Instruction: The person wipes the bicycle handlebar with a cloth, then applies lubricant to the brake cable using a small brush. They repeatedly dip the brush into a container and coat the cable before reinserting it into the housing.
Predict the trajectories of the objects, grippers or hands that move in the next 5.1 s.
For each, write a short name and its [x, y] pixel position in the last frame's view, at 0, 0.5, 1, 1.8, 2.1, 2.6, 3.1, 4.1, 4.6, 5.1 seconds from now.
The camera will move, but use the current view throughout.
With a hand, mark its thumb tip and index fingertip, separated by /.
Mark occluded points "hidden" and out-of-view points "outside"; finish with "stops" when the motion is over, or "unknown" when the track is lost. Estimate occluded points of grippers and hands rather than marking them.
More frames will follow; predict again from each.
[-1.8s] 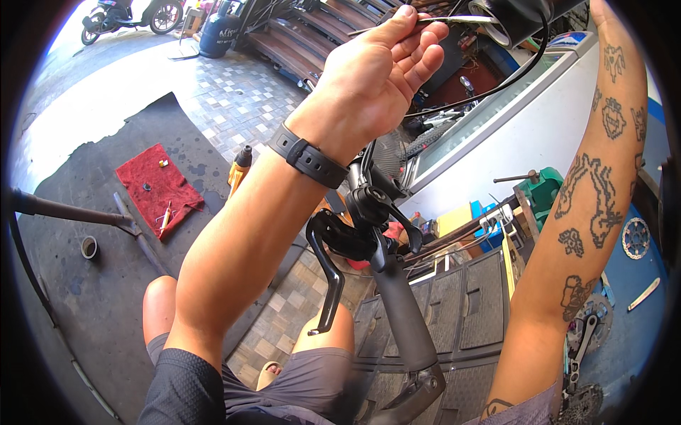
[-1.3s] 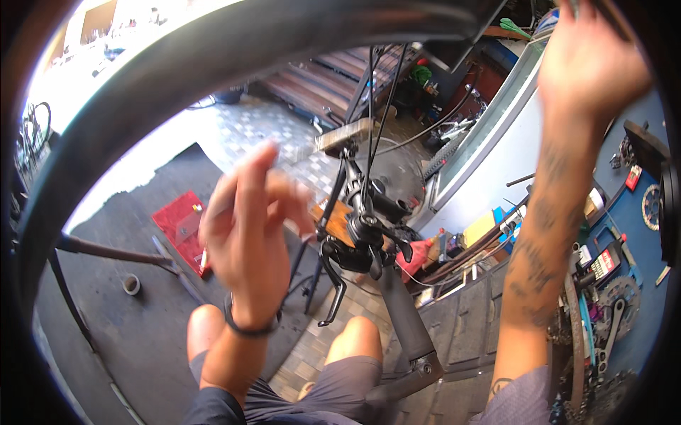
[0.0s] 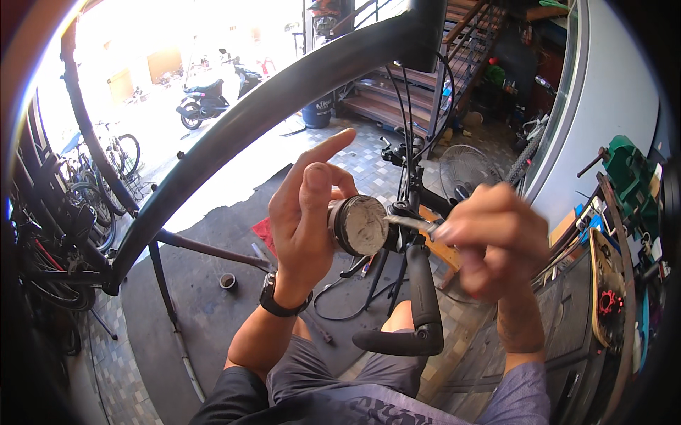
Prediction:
thin black-handled brush: [452, 234] [439, 239] [438, 148] [418, 135] [411, 129] [415, 131] [410, 123] [419, 124] [418, 122] [412, 124]
small round jar of grease: [358, 225] [358, 222] [275, 108] [200, 6] [210, 9] [205, 10] stops
left hand: [314, 169]/[344, 135] [323, 174]/[341, 165] unknown
right hand: [449, 222]/[444, 216] [425, 238]/[416, 220] [419, 129]/[437, 113] [407, 115]/[426, 102] [399, 110]/[417, 95] [402, 109]/[417, 95] [398, 110]/[411, 92] [409, 101]/[426, 89] [402, 105]/[417, 91] [404, 107]/[415, 92]

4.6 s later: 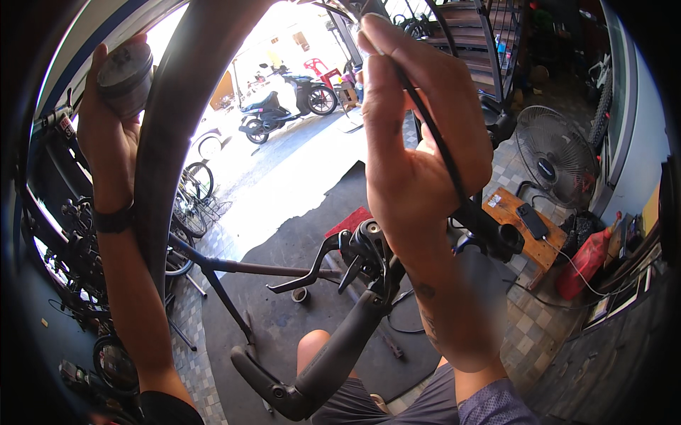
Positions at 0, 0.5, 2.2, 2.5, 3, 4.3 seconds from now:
thin black-handled brush: [406, 87] [397, 94] [414, 95] [427, 68] [604, 90] [455, 41]
right hand: [364, 66]/[368, 29] [371, 69]/[371, 33] [382, 79]/[393, 37] [395, 59]/[387, 26] [605, 94]/[583, 61] [422, 25]/[405, 8]

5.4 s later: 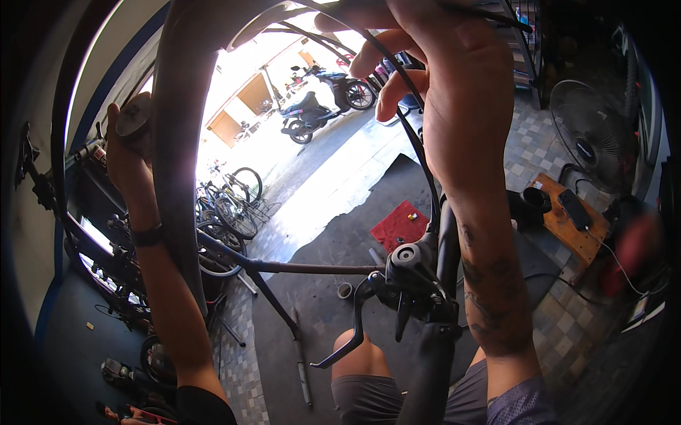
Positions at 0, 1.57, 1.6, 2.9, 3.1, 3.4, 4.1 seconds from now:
thin black-handled brush: [420, 6] hidden hidden [315, 12] [310, 14] [325, 15] [322, 19]
left hand: [120, 127]/[112, 106] [146, 123]/[115, 109] [147, 123]/[115, 110] [152, 118]/[131, 109] [151, 117]/[133, 109] [149, 113]/[136, 106] [137, 108]/[141, 101]
right hand: outside outside/[321, 10] outside/[319, 10] outside/[306, 13] outside/[306, 17] outside/[315, 23] [337, 9]/[307, 32]

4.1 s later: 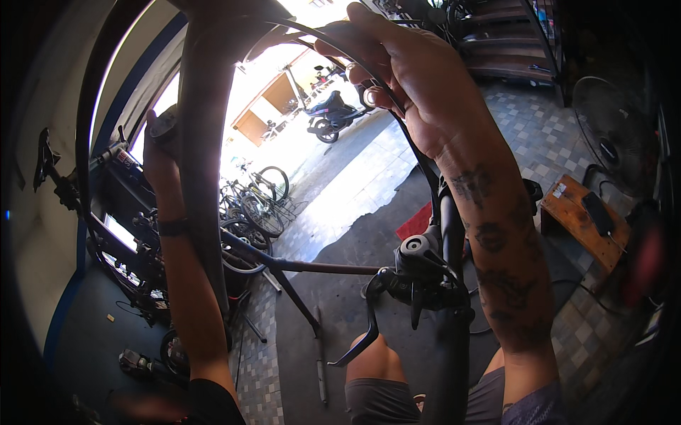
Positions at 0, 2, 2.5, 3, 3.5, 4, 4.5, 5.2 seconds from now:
thin black-handled brush: [340, 25] [380, 60] [363, 51] [379, 70] hidden hidden hidden hidden
small round jar of grease: [163, 127] hidden hidden hidden [111, 194] hidden hidden hidden
right hand: [355, 14]/[326, 39] [370, 55]/[335, 37] [362, 50]/[328, 43] [377, 78]/[362, 50] unknown

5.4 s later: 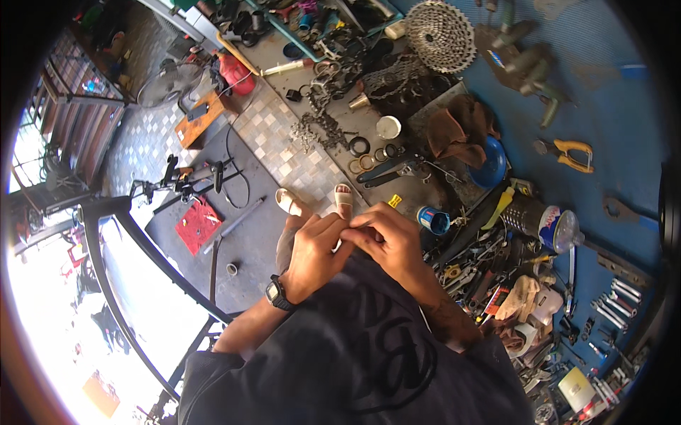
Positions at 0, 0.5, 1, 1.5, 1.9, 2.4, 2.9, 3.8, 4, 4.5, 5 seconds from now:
thin black-handled brush: [381, 240] [245, 223] [344, 142] [370, 166] [361, 178] [363, 174] [365, 168] [358, 184] [362, 204] [358, 201] [363, 216]
metal headset bearing ring: [356, 166] [357, 166] [396, 174] [448, 182] [438, 189] [437, 201] [442, 204] [448, 202] [447, 201] [452, 202] [453, 200]
left hand: [353, 237]/[353, 222] [266, 217]/[267, 211] [358, 144]/[357, 139] [380, 164]/[377, 158] [371, 177]/[370, 167] [371, 168]/[367, 161] [373, 157]/[366, 154] [380, 184]/[378, 176] [389, 198]/[386, 184] [385, 200]/[384, 189] [375, 214]/[385, 201]
right hand: [352, 227]/[361, 216] [362, 172]/[369, 165] [407, 179]/[396, 176] [447, 204]/[442, 187] [431, 210]/[437, 197] [426, 225]/[432, 201] [421, 232]/[436, 207] [476, 233]/[443, 187] [477, 231]/[444, 182] [479, 231]/[445, 185] [491, 227]/[448, 180]

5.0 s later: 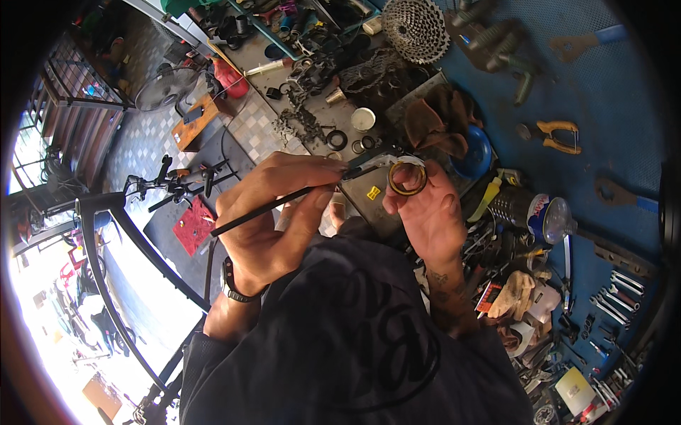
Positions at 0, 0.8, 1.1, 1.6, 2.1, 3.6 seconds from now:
thin black-handled brush: [306, 191] [307, 199] [312, 202] [311, 207] [318, 221] [341, 216]
metal headset bearing ring: [406, 176] [408, 174] [406, 173] [406, 173] [406, 174] [433, 192]
left hand: [322, 190]/[326, 175] [323, 196]/[335, 183] [327, 200]/[340, 185] [326, 203]/[340, 190] [331, 215]/[342, 205] [351, 220]/[363, 204]
right hand: [456, 206]/[409, 160] [460, 196]/[413, 162] [455, 197]/[409, 162] [454, 198]/[410, 162] [454, 198]/[411, 163] [482, 166]/[437, 199]

